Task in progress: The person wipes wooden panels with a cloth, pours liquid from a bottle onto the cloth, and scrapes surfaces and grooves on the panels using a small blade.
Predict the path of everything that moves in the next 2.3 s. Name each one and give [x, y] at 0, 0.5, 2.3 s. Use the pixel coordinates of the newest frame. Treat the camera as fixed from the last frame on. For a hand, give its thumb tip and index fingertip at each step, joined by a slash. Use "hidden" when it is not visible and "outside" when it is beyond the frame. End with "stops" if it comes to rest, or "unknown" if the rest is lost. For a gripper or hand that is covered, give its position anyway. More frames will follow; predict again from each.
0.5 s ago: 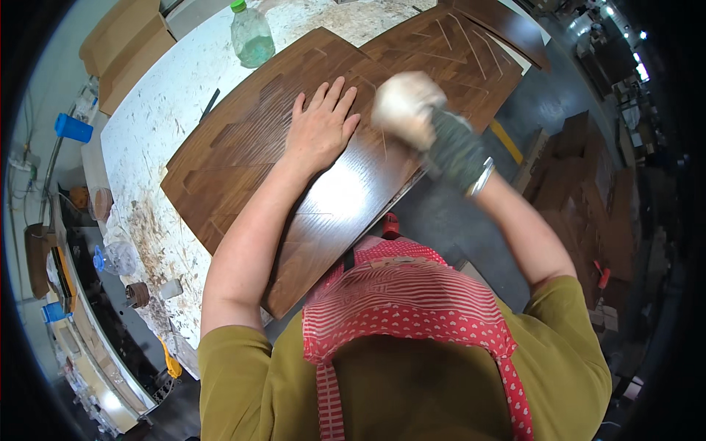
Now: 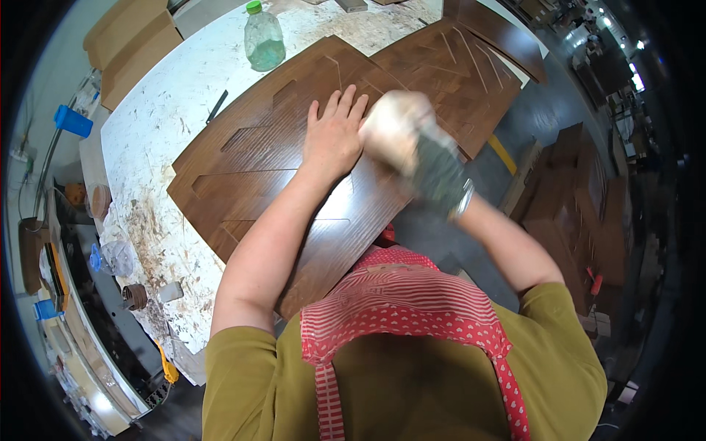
white stained cloth: [394, 126] [353, 78] [198, 180]
brown grooved wooden panel: [309, 168] [307, 168] [292, 193]
left hand: [364, 127]/[362, 95] [306, 110]/[297, 86] [206, 200]/[201, 184]
right hand: [403, 167]/[399, 150] [382, 110]/[375, 89] [242, 211]/[215, 217]

